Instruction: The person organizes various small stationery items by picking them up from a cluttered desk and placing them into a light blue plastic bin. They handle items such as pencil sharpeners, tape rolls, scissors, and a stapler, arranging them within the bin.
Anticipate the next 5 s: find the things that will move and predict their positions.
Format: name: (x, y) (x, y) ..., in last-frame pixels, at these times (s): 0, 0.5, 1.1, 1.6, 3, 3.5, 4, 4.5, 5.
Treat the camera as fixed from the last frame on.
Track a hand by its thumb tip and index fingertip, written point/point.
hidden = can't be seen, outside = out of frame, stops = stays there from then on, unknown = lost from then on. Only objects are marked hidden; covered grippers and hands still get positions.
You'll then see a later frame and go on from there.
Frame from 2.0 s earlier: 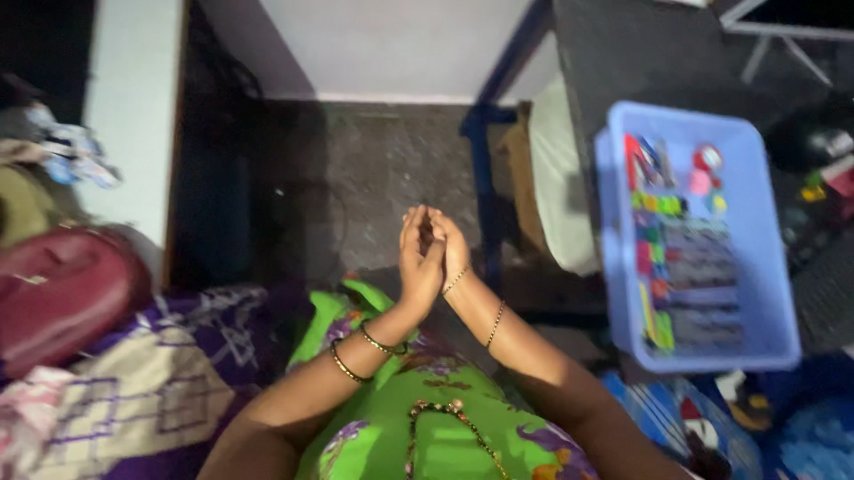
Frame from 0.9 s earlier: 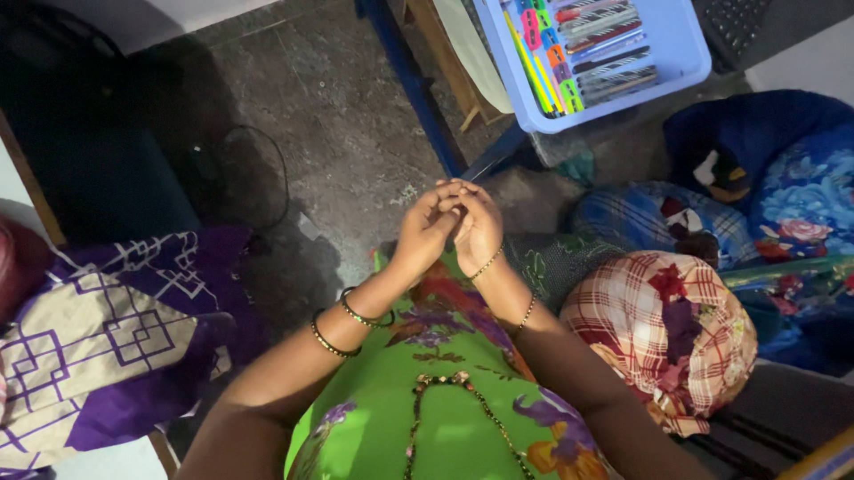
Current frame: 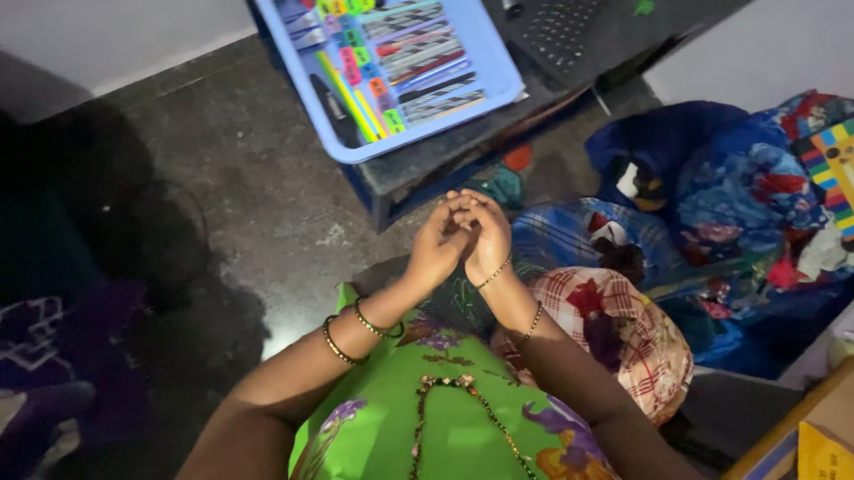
teal satin cloth: (500, 187) (500, 187) (500, 187) (500, 187) (484, 200) (475, 198) (496, 200) (573, 150) (616, 100)
left hand: (465, 231)/(466, 203) (534, 236)/(537, 207) (555, 235)/(559, 204) (537, 213)/(544, 200) (466, 222)/(466, 226) (464, 222)/(464, 227) (478, 203)/(477, 208) (516, 153)/(519, 134) (560, 168)/(556, 152)
right hand: (473, 202)/(467, 192) (538, 211)/(534, 200) (559, 209)/(557, 198) (532, 209)/(526, 202) (478, 215)/(470, 215) (465, 215)/(462, 212) (465, 226)/(474, 210) (537, 199)/(530, 188) (551, 134)/(544, 126)

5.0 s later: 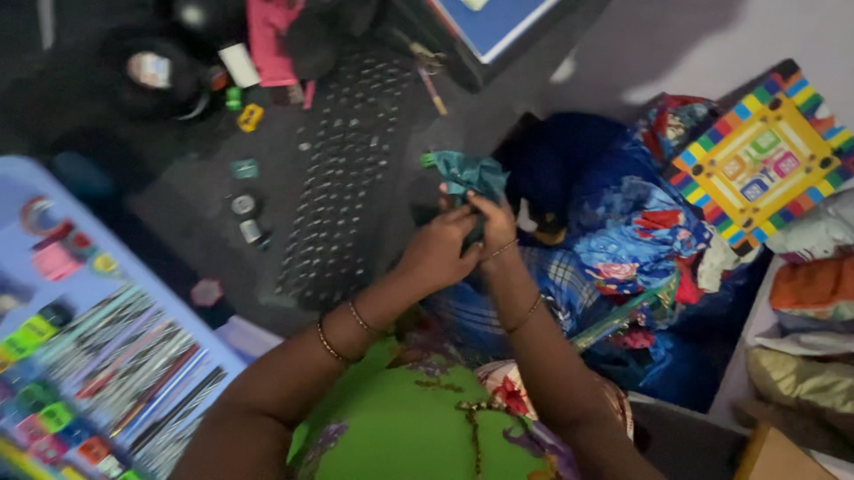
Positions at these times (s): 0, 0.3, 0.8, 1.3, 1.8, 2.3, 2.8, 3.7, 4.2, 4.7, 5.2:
teal satin cloth: (470, 184) (432, 184) (337, 197) (295, 226) (254, 213) (252, 220) (246, 229) (234, 253) (201, 264) (203, 272) (218, 284)
yellow pencil sharpener: (250, 119) (250, 119) (250, 119) (250, 119) (158, 110) (177, 145) (175, 205) (233, 202) (229, 211) stops
left hand: (479, 247)/(475, 221) (429, 236)/(430, 214) (320, 209)/(305, 206) (241, 201)/(232, 174) (210, 138)/(187, 85) (215, 137)/(191, 115) (224, 210)/(209, 189) (276, 205)/(249, 166) (277, 210)/(262, 182) (278, 214)/(266, 190) (266, 209)/(244, 196)
right hand: (469, 192)/(464, 178) (445, 186)/(442, 164) (348, 185)/(349, 160) (308, 176)/(299, 150) (273, 193)/(252, 138) (269, 203)/(265, 137) (282, 208)/(274, 139) (284, 190)/(284, 170) (282, 203)/(273, 186) (285, 207)/(279, 193) (302, 191)/(293, 177)

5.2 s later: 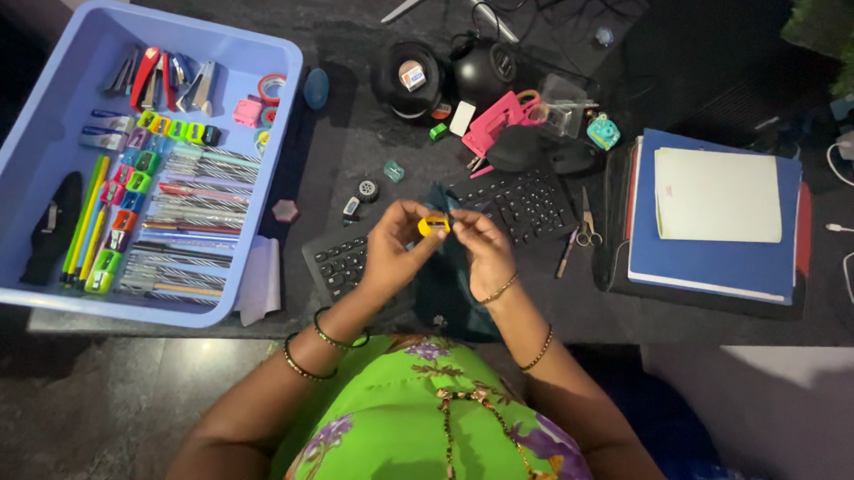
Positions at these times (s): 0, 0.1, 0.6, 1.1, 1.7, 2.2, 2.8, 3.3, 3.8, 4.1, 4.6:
teal satin cloth: (444, 277) (443, 278) (433, 277) (423, 281) (432, 253) stops
yellow pencil sharpener: (434, 227) (434, 233) (420, 244) (405, 248) (367, 226) (328, 184) (345, 144) (359, 125) (354, 130) (352, 130) (314, 121)
left hand: (439, 234)/(428, 218) (442, 241)/(429, 224) (430, 254)/(427, 228) (409, 256)/(418, 231) (396, 243)/(394, 214) (369, 202)/(353, 183) (356, 181)/(342, 162) (343, 172)/(345, 162) (342, 173)/(345, 163) (341, 172)/(347, 162) (347, 171)/(354, 156)
right hand: (457, 231)/(453, 218) (458, 231)/(451, 219) (445, 241)/(437, 229) (438, 245)/(443, 230) (438, 227)/(441, 202) (370, 205)/(372, 176) (360, 167)/(364, 140) (363, 150)/(367, 128) (376, 142)/(365, 129) (377, 142)/(363, 135) (441, 148)/(435, 135)

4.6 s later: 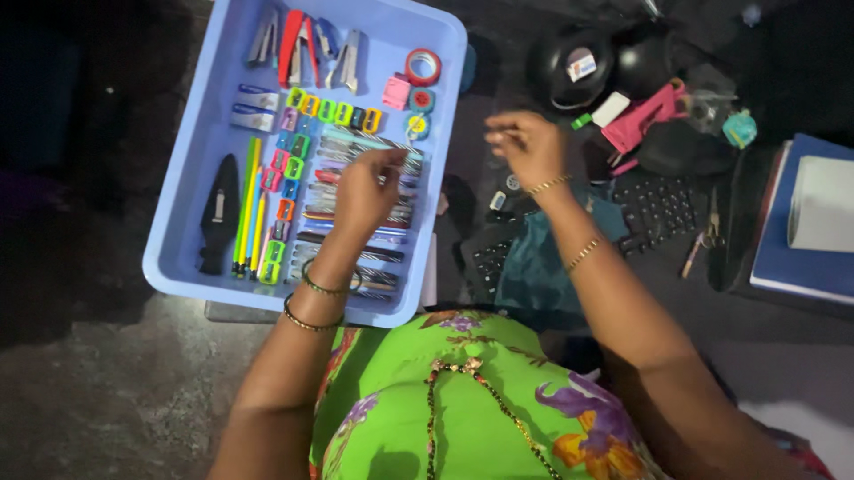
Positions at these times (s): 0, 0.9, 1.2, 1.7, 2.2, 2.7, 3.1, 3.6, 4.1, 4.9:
teal satin cloth: (550, 256) (550, 256) (550, 256) (529, 281) (503, 274) (488, 257) (457, 241) (442, 239) (447, 262) (469, 271)
translucent teal pencil sharpener: (524, 289) (552, 223) (547, 237) (549, 261) (535, 256) (502, 234) (448, 215) (444, 202) (422, 201) (410, 133)
left hand: (397, 170)/(405, 153) (478, 193)/(475, 163) (480, 198)/(479, 187) (493, 239)/(498, 216) (479, 220)/(481, 198) (453, 190)/(454, 168) (438, 185)/(432, 155) (440, 186)/(437, 161) (431, 182)/(415, 163) (380, 166)/(370, 139)
right hand: (500, 137)/(494, 122) (481, 196)/(487, 154) (496, 227)/(510, 188) (512, 240)/(516, 228) (490, 224)/(488, 215) (473, 194)/(466, 186) (462, 176)/(460, 164) (451, 192)/(451, 180) (443, 194)/(441, 184) (405, 142)/(399, 115)

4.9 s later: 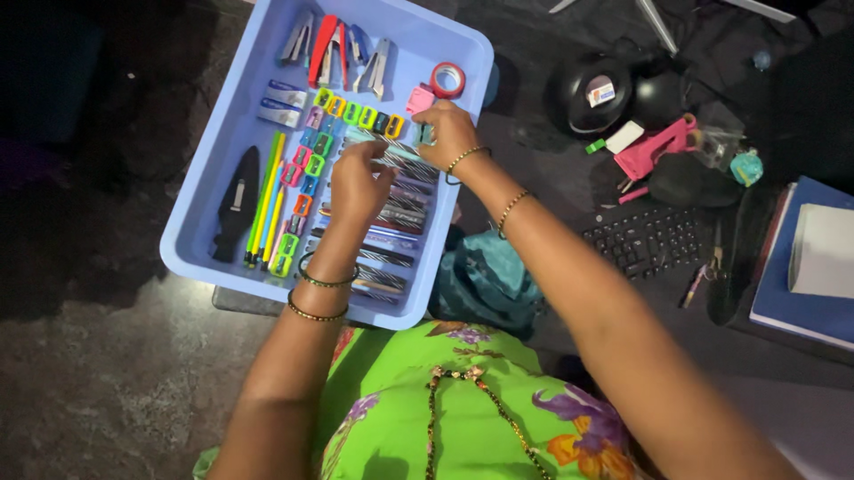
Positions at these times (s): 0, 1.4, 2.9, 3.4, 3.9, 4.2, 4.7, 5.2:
teal satin cloth: (487, 280) (487, 280) (495, 274) (480, 286) (447, 282) (438, 284) (456, 266) (472, 266)
translucent teal pencil sharpener: (426, 133) (414, 121) (339, 156) stops
bright green pencil sharpener: (595, 145) (595, 145) (595, 145) (525, 179) (459, 212) (424, 217) (479, 215) (489, 220)
left hand: (396, 170)/(387, 143) (402, 170)/(396, 151) (494, 252)/(506, 248) (508, 266)/(515, 256) (466, 212)/(466, 192) (435, 213)/(429, 195) (490, 221)/(479, 182) (501, 223)/(488, 202)
right hand: (421, 147)/(416, 121) (405, 148)/(401, 124) (517, 183)/(520, 171) (538, 142)/(538, 136) (465, 225)/(458, 193) (473, 259)/(473, 228) (501, 206)/(497, 202) (516, 204)/(521, 197)

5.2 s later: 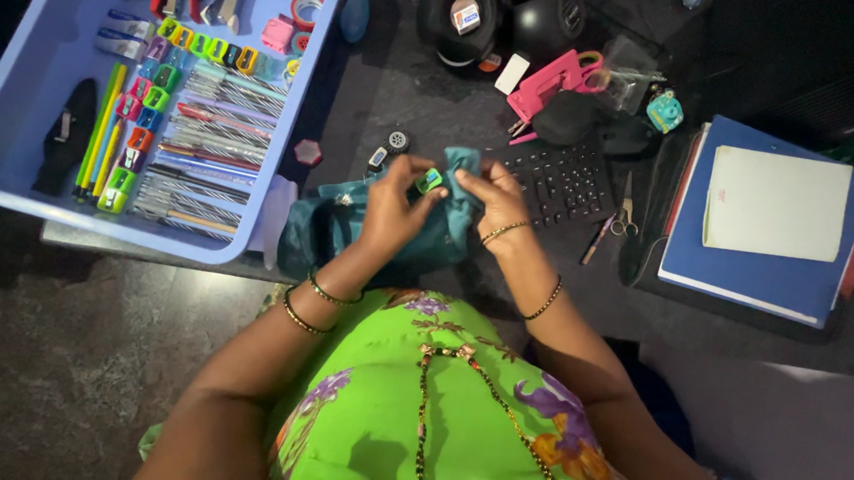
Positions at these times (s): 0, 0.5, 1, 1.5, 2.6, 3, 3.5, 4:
teal satin cloth: (407, 229) (406, 228) (411, 239) (394, 285) stops
bright green pencil sharpener: (428, 180) (422, 192) (427, 178) (387, 163) (359, 126) (334, 116) (272, 99) (250, 108)
left hand: (443, 191)/(432, 167) (438, 199)/(422, 191) (430, 193)/(429, 163) (395, 177)/(378, 164) (363, 179)/(348, 148) (336, 175)/(322, 143) (290, 160)/(280, 146) (282, 161)/(288, 157)
right hand: (460, 176)/(466, 169) (464, 192)/(449, 184) (461, 184)/(466, 157) (391, 179)/(387, 149) (370, 139)/(364, 116) (353, 130)/(345, 105) (285, 112)/(278, 85) (268, 119)/(258, 95)

